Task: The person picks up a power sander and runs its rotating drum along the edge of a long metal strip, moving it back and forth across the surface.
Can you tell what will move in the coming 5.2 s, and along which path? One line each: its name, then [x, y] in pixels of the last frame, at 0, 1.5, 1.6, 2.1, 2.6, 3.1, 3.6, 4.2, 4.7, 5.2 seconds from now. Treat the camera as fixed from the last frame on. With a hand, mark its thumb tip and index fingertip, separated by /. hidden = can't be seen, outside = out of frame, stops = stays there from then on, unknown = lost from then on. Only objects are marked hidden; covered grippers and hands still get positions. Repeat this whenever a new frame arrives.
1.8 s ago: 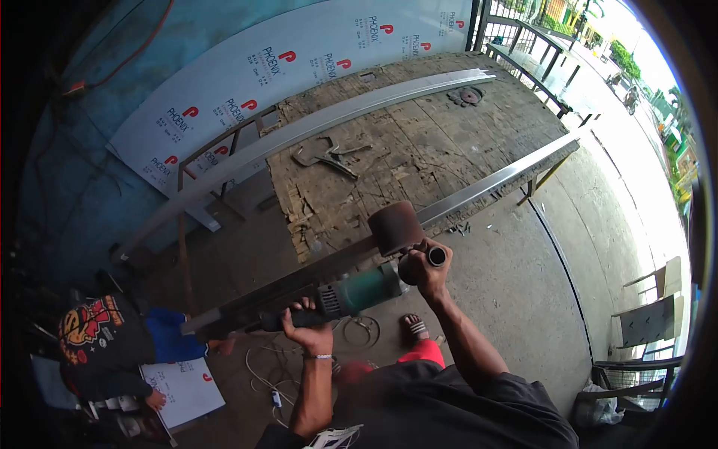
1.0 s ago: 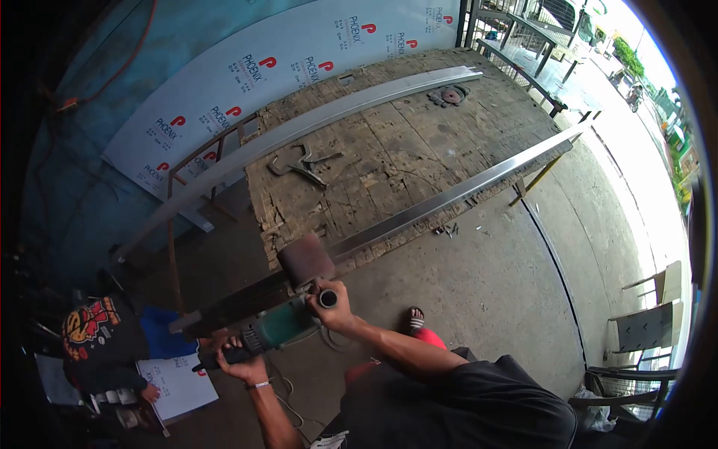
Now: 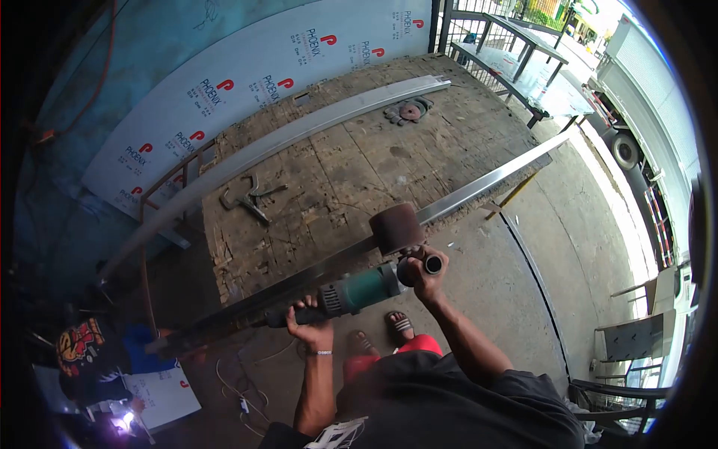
green power sander with brown drum: [363, 290] [386, 276] [365, 285] [476, 216] [485, 216] [440, 249] [539, 179] [460, 235] [516, 192] [526, 186]
left hand: [289, 305]/[300, 304] [302, 310]/[313, 308] [285, 322]/[297, 320] [404, 237]/[413, 236] [415, 244]/[423, 242] [359, 293]/[369, 290] [489, 185]/[495, 187] [386, 281]/[396, 278] [462, 214]/[467, 214] [475, 207]/[480, 208]
right hand: [412, 256]/[422, 265] [426, 248]/[436, 249] [406, 258]/[417, 257] [510, 189]/[517, 195] [518, 187]/[520, 193] [471, 212]/[478, 216] [562, 160]/[566, 166] [492, 201]/[499, 204] [542, 169]/[546, 172] [550, 164]/[553, 169]

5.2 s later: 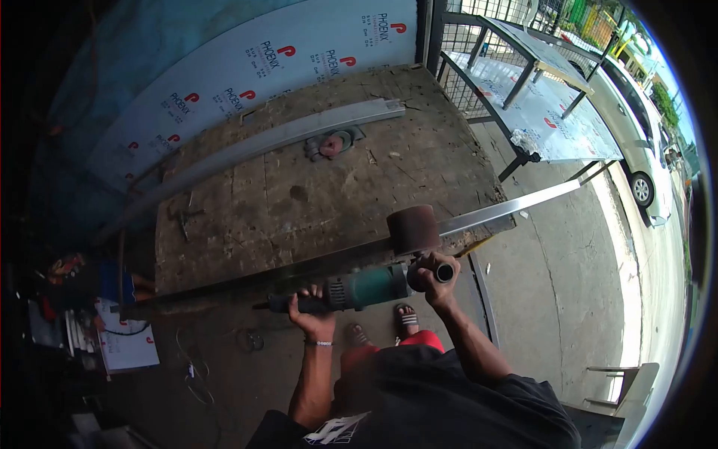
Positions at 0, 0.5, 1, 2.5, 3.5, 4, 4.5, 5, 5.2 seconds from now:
green power sander with brown drum: [370, 286] [289, 314] [467, 254] [518, 244] [557, 218] [519, 238] [525, 238] [580, 206] [562, 217]
left hand: [293, 291]/[305, 293] [216, 325]/[228, 323] [389, 250]/[399, 252] [450, 248]/[457, 249] [512, 218]/[515, 219] [451, 252]/[458, 254] [461, 255]/[467, 255] [543, 206]/[547, 207] [517, 222]/[521, 224]
right hand: [422, 267]/[432, 273] [342, 292]/[353, 296] [517, 235]/[521, 243] [559, 228]/[561, 236] [587, 202]/[587, 210] [555, 218]/[556, 227] [557, 219]/[558, 226] [605, 191]/[606, 198] [587, 202]/[587, 209]

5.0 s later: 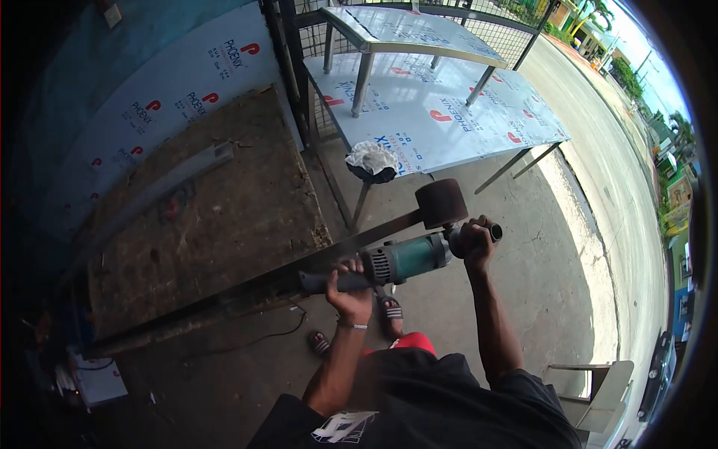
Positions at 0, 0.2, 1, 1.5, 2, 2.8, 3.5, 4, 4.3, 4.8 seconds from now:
green power sander with brown drum: [412, 257] [349, 288] [405, 255] [283, 320] [248, 331] [401, 261] [314, 302] [259, 325] [235, 336] [223, 339]
left hand: [333, 269]/[343, 268] [269, 302]/[280, 302] [332, 273]/[341, 271] [217, 337]/[227, 335] [182, 348]/[193, 347] [327, 279]/[337, 277] [252, 311]/[260, 311] [210, 333]/[218, 331] [199, 339]/[206, 338] [187, 343]/[194, 343]
right hand: [476, 222]/[479, 232] [413, 257]/[419, 265] [475, 219]/[478, 226] [342, 305]/[352, 303] [298, 314]/[308, 315] [468, 233]/[472, 238] [387, 276]/[393, 277] [319, 300]/[322, 301] [275, 313]/[278, 317] [264, 314]/[266, 318]

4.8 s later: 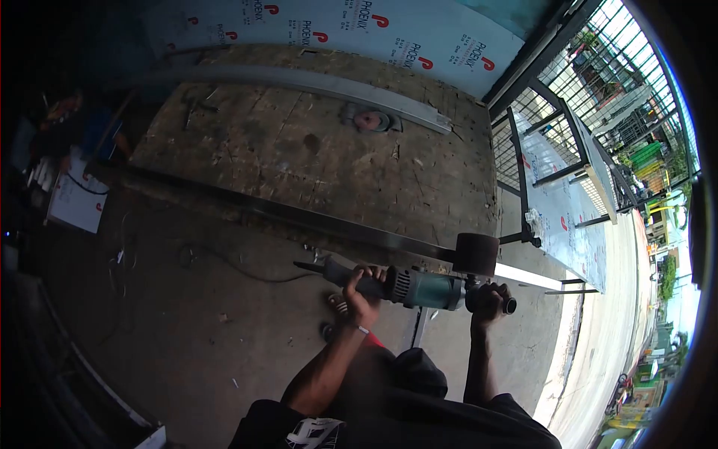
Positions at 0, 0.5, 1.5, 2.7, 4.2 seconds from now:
green power sander with brown drum: [430, 291] [402, 284] [299, 266] [205, 229] [104, 190]
left hand: [359, 268]/[367, 272] [326, 257]/[335, 261] [238, 232]/[247, 237] [168, 202]/[175, 207] [94, 182]/[97, 186]
right hand: [493, 291]/[492, 295] [465, 294]/[465, 296] [368, 279]/[370, 286] [244, 247]/[250, 254] [109, 185]/[112, 192]

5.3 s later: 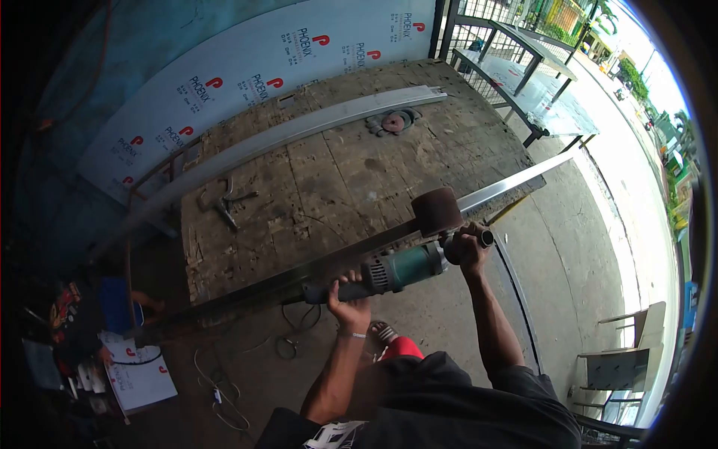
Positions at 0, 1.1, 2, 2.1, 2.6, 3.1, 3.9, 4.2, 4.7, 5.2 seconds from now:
green power sander with brown drum: [408, 265] [487, 219] [425, 264] [446, 251] [557, 182] [531, 201] [579, 165] [584, 163] [565, 188] [585, 171]
left hand: [333, 281]/[343, 278] [422, 230]/[428, 231] [344, 294]/[353, 294] [368, 279]/[376, 279] [517, 185]/[520, 187] [485, 219]/[488, 221] [554, 168]/[556, 170] [561, 166]/[563, 167] [537, 207]/[539, 208] [564, 176]/[565, 177]
right hand: [465, 233]/[469, 239] [526, 196]/[528, 203] [462, 237]/[470, 236] [481, 224]/[488, 225] [579, 166]/[580, 172] [551, 182]/[556, 184] [594, 159]/[595, 162] [598, 156]/[599, 160] [581, 174]/[583, 176] [596, 166]/[595, 166]

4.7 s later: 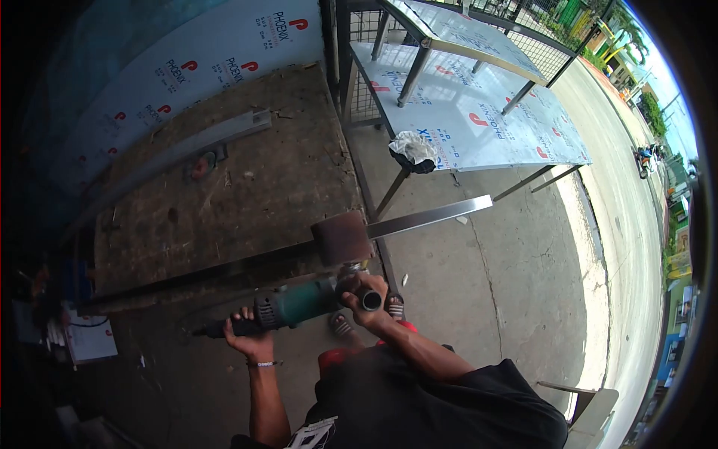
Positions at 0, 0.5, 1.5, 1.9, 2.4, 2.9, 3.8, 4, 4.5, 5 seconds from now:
green power sander with brown drum: [300, 303] [432, 262] [420, 273] [449, 258] [274, 313] [360, 286] [159, 329] [170, 325] [235, 313] [194, 332]
left hand: [226, 316]/[237, 317] [352, 270]/[362, 270] [339, 290]/[350, 290] [370, 266]/[381, 266] [208, 325]/[219, 324] [285, 291]/[294, 291] [128, 335]/[135, 336] [140, 330]/[147, 330] [183, 306]/[192, 306] [158, 342]/[167, 332]
right hand: [345, 290]/[358, 291] [478, 252]/[481, 248] [468, 251]/[473, 251] [498, 237]/[500, 239] [316, 298]/[323, 292] [430, 255]/[432, 255] [185, 312]/[192, 312] [195, 311]/[201, 309] [279, 277]/[280, 272] [201, 290]/[217, 285]

